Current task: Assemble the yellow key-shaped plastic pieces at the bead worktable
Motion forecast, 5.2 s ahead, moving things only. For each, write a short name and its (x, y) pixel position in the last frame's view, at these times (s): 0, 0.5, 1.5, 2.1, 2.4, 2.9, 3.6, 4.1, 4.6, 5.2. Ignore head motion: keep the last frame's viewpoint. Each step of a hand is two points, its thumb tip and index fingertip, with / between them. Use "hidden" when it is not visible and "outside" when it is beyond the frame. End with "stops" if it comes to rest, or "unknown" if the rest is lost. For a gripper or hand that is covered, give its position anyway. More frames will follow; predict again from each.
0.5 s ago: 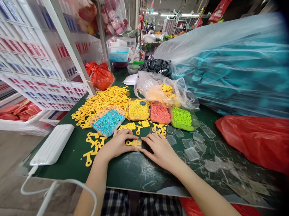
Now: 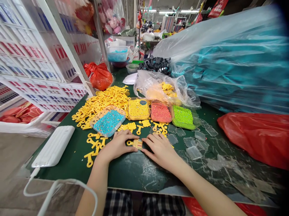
yellow grooved square plate: (146, 123) (146, 123) (146, 123) (146, 123) (146, 123) (146, 123) (146, 123) (146, 123) (145, 127) (139, 145)
left hand: (137, 150)/(140, 138) (136, 137)/(138, 137) (138, 149)/(142, 139) (137, 149)/(139, 140) (137, 150)/(138, 143) (140, 148)/(143, 140) (135, 128)/(138, 126) (144, 137)/(144, 134) (137, 132)/(140, 132) (137, 129)/(140, 132)
right hand: (142, 149)/(142, 142) (141, 148)/(142, 141) (143, 149)/(142, 141) (144, 148)/(142, 141) (144, 149)/(143, 144) (138, 140)/(143, 144) (166, 69)/(169, 68) (148, 130)/(144, 123) (147, 127)/(144, 124) (138, 149)/(140, 143)

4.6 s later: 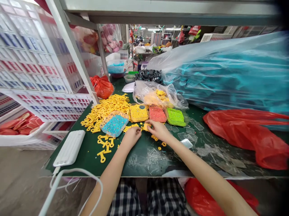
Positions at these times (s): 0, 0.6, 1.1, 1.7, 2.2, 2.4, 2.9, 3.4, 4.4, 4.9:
yellow grooved square plate: (146, 127) (143, 142) (143, 143) (143, 144) (141, 143) stops
yellow T-shaped ring handle: (141, 128) (142, 130) (139, 137) (137, 140) stops
left hand: (140, 132)/(142, 131) (141, 127)/(143, 130) (141, 134)/(141, 136) (139, 138)/(139, 140) (131, 121)/(133, 121) (117, 118)/(115, 122) (119, 123)/(117, 125) (117, 116)/(115, 116) (120, 122)/(117, 125) (116, 122)/(115, 124)
right hand: (148, 126)/(145, 125) (143, 144)/(144, 140) (142, 150)/(144, 142) (142, 146)/(142, 142) (142, 146)/(139, 144) stops

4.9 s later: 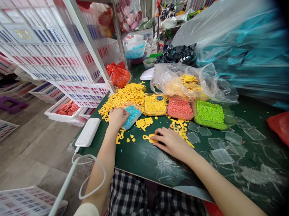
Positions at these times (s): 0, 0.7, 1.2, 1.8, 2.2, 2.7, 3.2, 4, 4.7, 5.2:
left hand: (127, 113)/(126, 115) (130, 116)/(129, 118) (128, 109)/(126, 113) (130, 102)/(131, 108) (156, 118)/(154, 123) (159, 121)/(157, 125) (158, 120)/(156, 124) (158, 135)/(156, 136) (157, 136)/(157, 135) (135, 111)/(137, 111)
right hand: (153, 142)/(151, 140) (153, 142)/(150, 140) (153, 143)/(150, 140) (152, 142)/(150, 139) (151, 141)/(145, 129) (152, 140)/(148, 127) (153, 139)/(149, 126) (156, 143)/(159, 135) stops

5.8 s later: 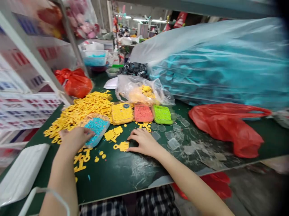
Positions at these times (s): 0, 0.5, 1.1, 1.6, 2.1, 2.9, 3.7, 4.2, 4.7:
left hand: (94, 133)/(92, 137) (97, 128)/(90, 135) (131, 141)/(127, 142) (130, 142)/(128, 144) (131, 142)/(129, 144) (129, 137)/(129, 141) (130, 137)/(131, 137) (132, 117)/(130, 118) (131, 118)/(128, 119)

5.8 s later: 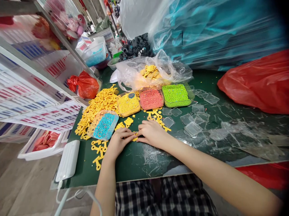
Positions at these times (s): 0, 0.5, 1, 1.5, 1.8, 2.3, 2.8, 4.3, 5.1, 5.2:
yellow grooved square plate: (135, 137) (134, 137) (136, 137) (133, 136) (133, 134) (129, 136) (131, 134) (135, 135) stops
left hand: (137, 135)/(138, 135) (135, 133)/(136, 132) (138, 134)/(140, 133) (129, 125)/(130, 124) (128, 100)/(126, 101) (158, 102)/(151, 103) (152, 102)/(150, 104) (135, 137)/(136, 137) stops
right hand: (137, 141)/(139, 137) (137, 142)/(140, 136) (137, 141)/(140, 135) (134, 140)/(139, 136) (129, 141)/(138, 140) (128, 139)/(137, 138) (128, 140)/(139, 138) (138, 143)/(143, 141) (141, 140)/(145, 141) (141, 140)/(145, 141)

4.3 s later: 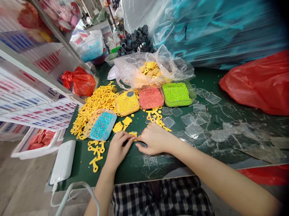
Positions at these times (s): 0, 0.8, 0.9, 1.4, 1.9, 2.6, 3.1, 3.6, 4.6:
left hand: (133, 138)/(134, 138) (133, 139)/(134, 135) (132, 139)/(134, 136) (147, 99)/(146, 101) (147, 101)/(144, 102) (149, 101)/(145, 104) (151, 103)/(150, 105) (154, 103)/(153, 100) (151, 97)/(149, 99)
right hand: (137, 144)/(142, 142) (140, 142)/(144, 142) (141, 142)/(144, 142) (131, 159)/(138, 156) (126, 164)/(134, 157) (129, 157)/(134, 152) (129, 155)/(135, 151) (130, 154)/(135, 151) (134, 143)/(137, 141)

